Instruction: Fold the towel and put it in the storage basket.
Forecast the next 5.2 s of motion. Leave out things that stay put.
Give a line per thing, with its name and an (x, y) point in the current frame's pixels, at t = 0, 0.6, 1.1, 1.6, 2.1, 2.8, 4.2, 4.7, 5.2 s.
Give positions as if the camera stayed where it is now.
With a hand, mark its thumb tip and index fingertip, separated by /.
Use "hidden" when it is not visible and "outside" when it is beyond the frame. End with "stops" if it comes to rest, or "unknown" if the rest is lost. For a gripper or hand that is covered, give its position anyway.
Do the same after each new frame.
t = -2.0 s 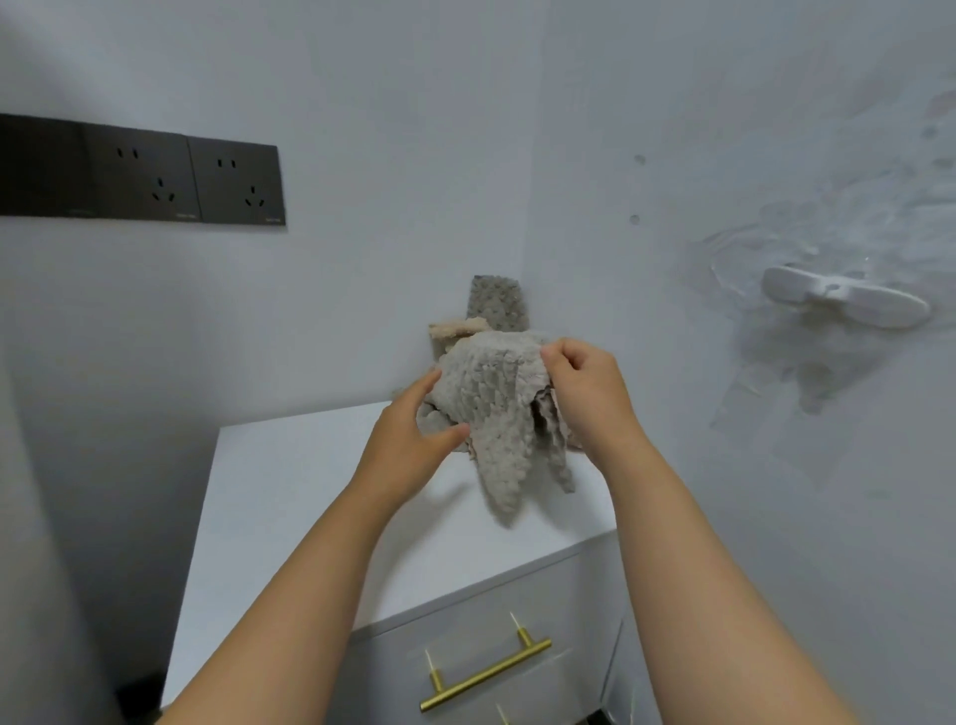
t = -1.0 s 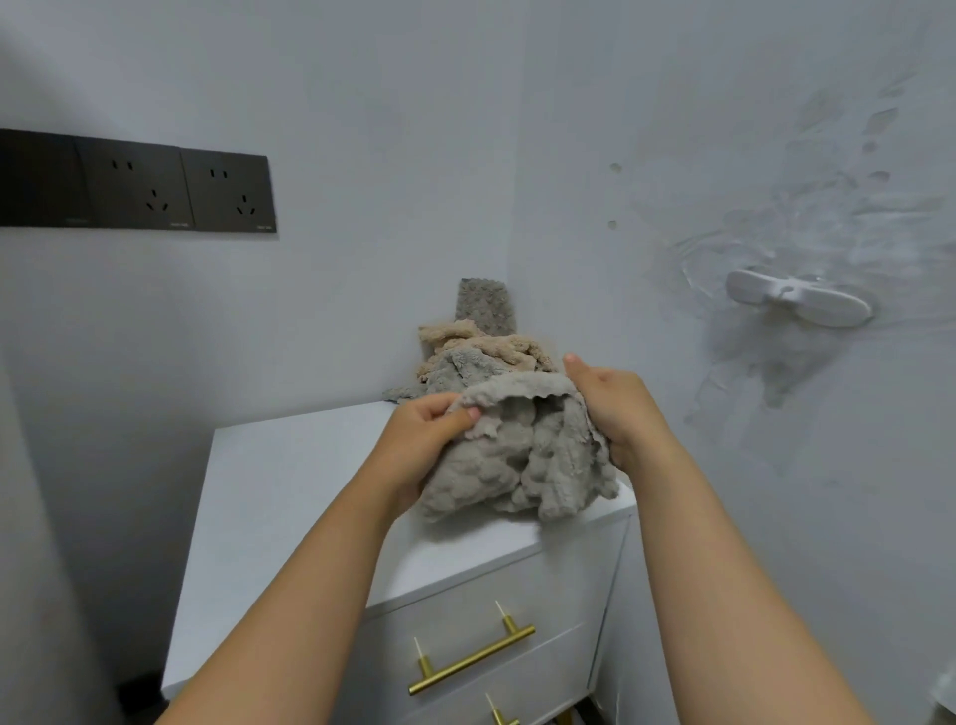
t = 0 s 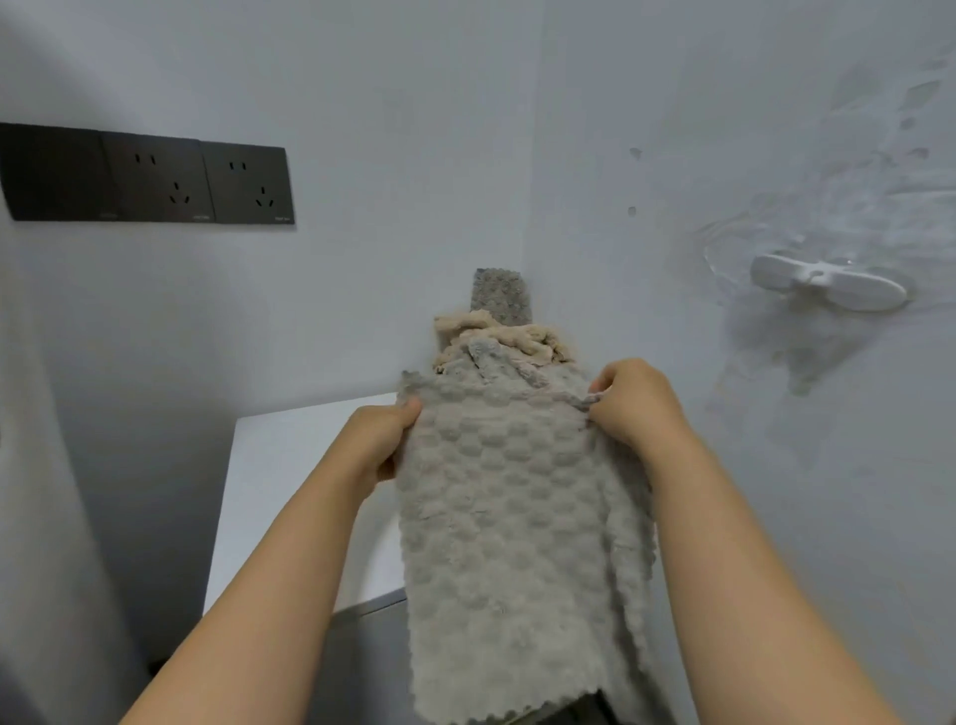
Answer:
gray textured towel: (518, 546) (488, 535) (476, 476) (468, 483) (447, 507) (477, 512) (501, 500) (526, 541) (555, 567)
left hand: (424, 398)/(435, 423) (388, 421)/(398, 432) (381, 388)/(397, 393) (365, 419)/(368, 405) (351, 490)/(365, 474) (472, 501)/(469, 460) (485, 503)/(466, 445) (554, 498)/(535, 477) (541, 419)/(543, 401)
right hand: (602, 407)/(589, 402) (598, 423)/(595, 428) (559, 370)/(560, 372) (543, 392)/(576, 414) (544, 535)/(564, 526) (551, 479)/(579, 487) (578, 450)/(577, 439) (594, 454)/(578, 443) (628, 384)/(587, 413)

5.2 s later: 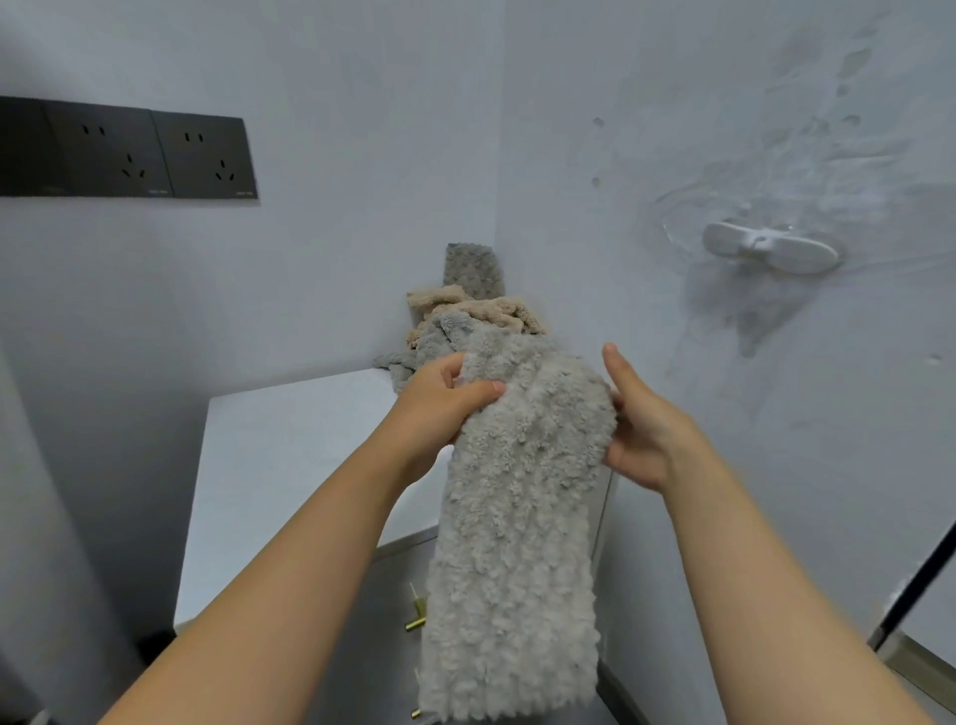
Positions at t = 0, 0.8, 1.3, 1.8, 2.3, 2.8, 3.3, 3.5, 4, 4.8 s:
gray textured towel: (518, 523) (481, 479) (457, 496) (457, 495) (460, 508) (461, 512) (461, 506) (464, 503) (448, 480) (456, 475)
left hand: (504, 385)/(506, 368) (442, 409)/(440, 411) (400, 427)/(380, 435) (386, 441)/(386, 433) (412, 420)/(371, 440) (407, 457)/(392, 438) (421, 446)/(384, 450) (418, 462)/(395, 459) (398, 433)/(386, 423) (370, 432)/(387, 440)
right hand: (586, 350)/(550, 379) (503, 379)/(531, 380) (474, 421)/(480, 408) (492, 431)/(501, 425) (475, 395)/(489, 429) (475, 436)/(481, 427) (471, 449)/(483, 414) (483, 442)/(479, 421) (473, 434)/(468, 412) (506, 430)/(487, 428)

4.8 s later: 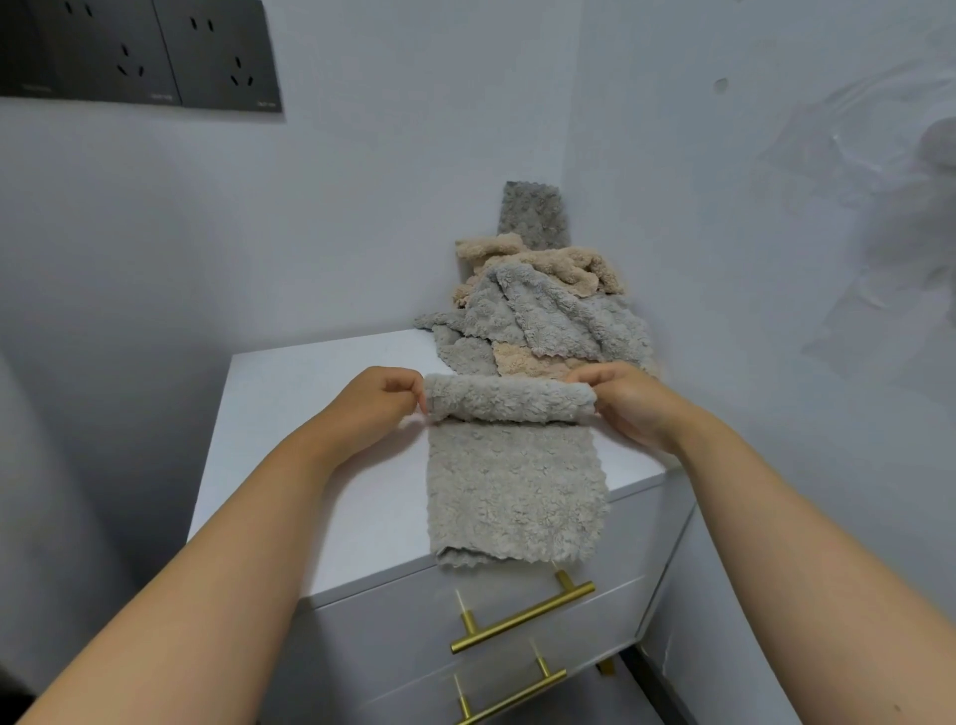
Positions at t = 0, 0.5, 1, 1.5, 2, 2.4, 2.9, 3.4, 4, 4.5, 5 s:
gray textured towel: (514, 463) (516, 478) (513, 480) (509, 454) (506, 409) (509, 430) (515, 446) (572, 396) outside outside outside
left hand: (411, 406)/(432, 416) (479, 410)/(445, 424) (465, 445)/(459, 412) (446, 435)/(436, 413) (444, 412)/(435, 384) (428, 389)/(443, 410) (496, 459)/(470, 428) (548, 419)/(536, 386) outside outside outside
right hand: (576, 410)/(553, 407) (540, 394)/(540, 417) (552, 444)/(550, 413) (545, 434)/(566, 428) (550, 410)/(554, 385) (568, 400)/(564, 411) (545, 446)/(548, 423) (588, 402)/(583, 381) outside outside outside

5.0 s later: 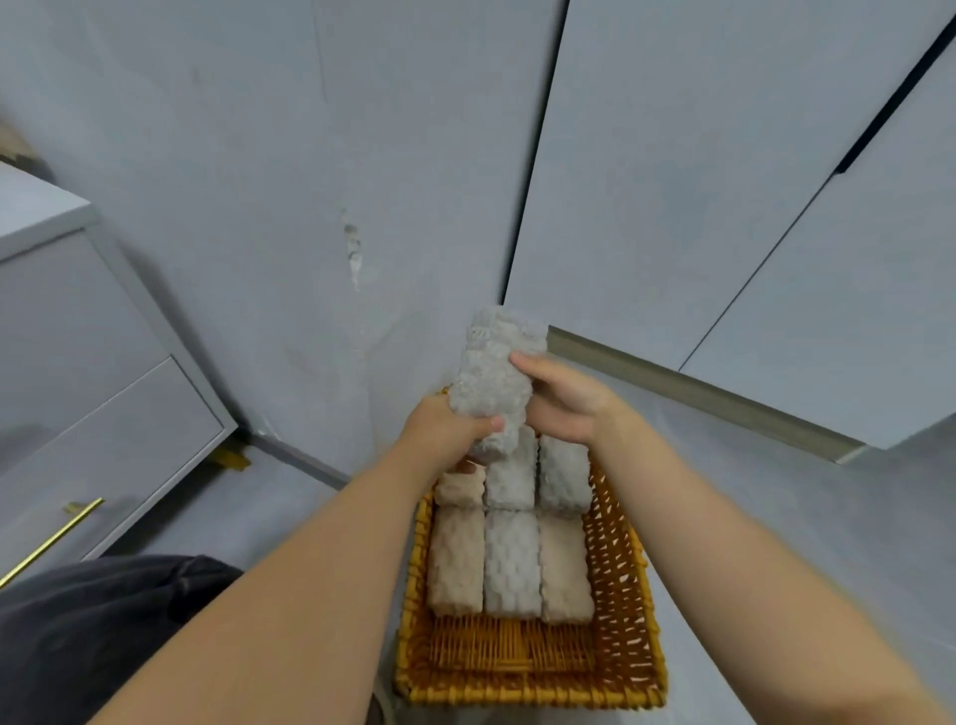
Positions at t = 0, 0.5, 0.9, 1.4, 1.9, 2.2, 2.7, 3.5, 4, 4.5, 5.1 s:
gray textured towel: (494, 377) (497, 459) (458, 551) (449, 547) (439, 567) (439, 564) (455, 545) (455, 545) hidden hidden hidden
left hand: (507, 418)/(495, 404) (440, 476)/(444, 481) (416, 515)/(417, 519) (432, 520)/(425, 520) (422, 518)/(423, 518) (424, 512)/(423, 511) (429, 427)/(431, 416) (3, 266)/outside outside outside outside
right hand: (496, 354)/(473, 357) (500, 435)/(508, 450) (464, 525)/(458, 526) (469, 510)/(491, 492) (441, 502)/(454, 477) (443, 497)/(456, 465) (479, 431)/(495, 394) (169, 248)/(147, 140) outside outside outside

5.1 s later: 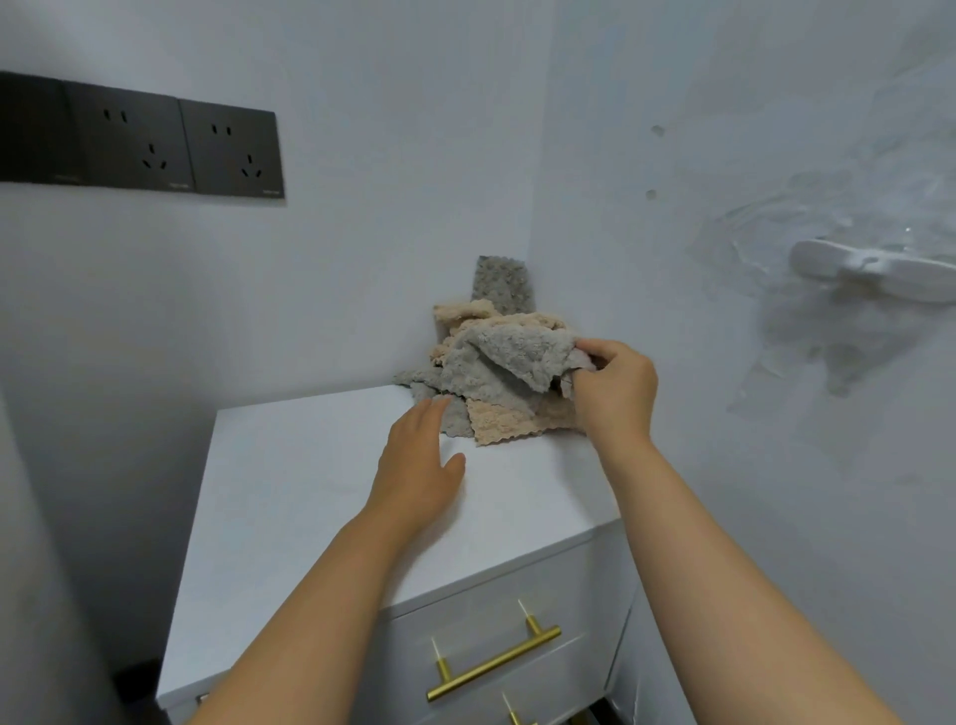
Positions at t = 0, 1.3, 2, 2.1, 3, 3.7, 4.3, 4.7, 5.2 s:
gray textured towel: (518, 360) (512, 428) (487, 545) (481, 525) (480, 481) (480, 485) (476, 487) (475, 487) (486, 481)
left hand: (461, 447)/(447, 387) (424, 346)/(459, 352) (361, 404)/(375, 425) (360, 392)/(380, 402) (363, 438)/(369, 425) (378, 478)/(392, 457) (370, 535)/(376, 517) (372, 542)/(352, 523) (470, 505)/(463, 464)
right hand: (585, 374)/(571, 342) (634, 273)/(623, 286) (614, 411)/(611, 417) (598, 399)/(597, 409) (593, 427)/(590, 436) (606, 469)/(610, 463) (622, 488)/(613, 488) (620, 499)/(615, 492) (605, 486)/(633, 524)

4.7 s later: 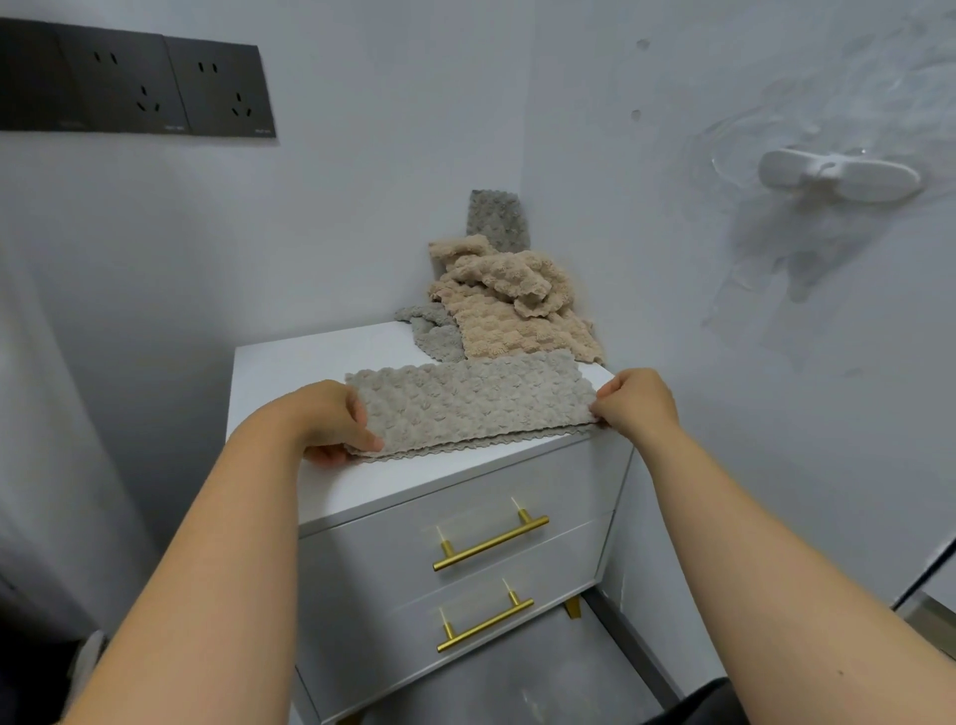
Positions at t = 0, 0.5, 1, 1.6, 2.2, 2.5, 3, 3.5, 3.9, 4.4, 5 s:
gray textured towel: (471, 404) (482, 399) (490, 428) (498, 440) (528, 439) (489, 471) (483, 457) (483, 451) (484, 452) (482, 453) (483, 463)
left hand: (379, 447)/(361, 431) (465, 416)/(459, 383) (485, 411)/(461, 428) (501, 378)/(461, 337) (487, 366)/(485, 364) (465, 360)/(458, 370) (416, 369)/(406, 361) (420, 364)/(398, 385) (430, 394)/(409, 378) (408, 395)/(407, 379) (444, 380)/(407, 402)
right hand: (602, 409)/(597, 404) (588, 398)/(613, 429) (583, 398)/(591, 391) (568, 365)/(566, 341) (562, 337)/(559, 336) (524, 383)/(559, 377) (488, 360)/(518, 361) (488, 373)/(522, 381) (496, 382)/(518, 375) (510, 381)/(509, 370) (486, 349)/(510, 382)

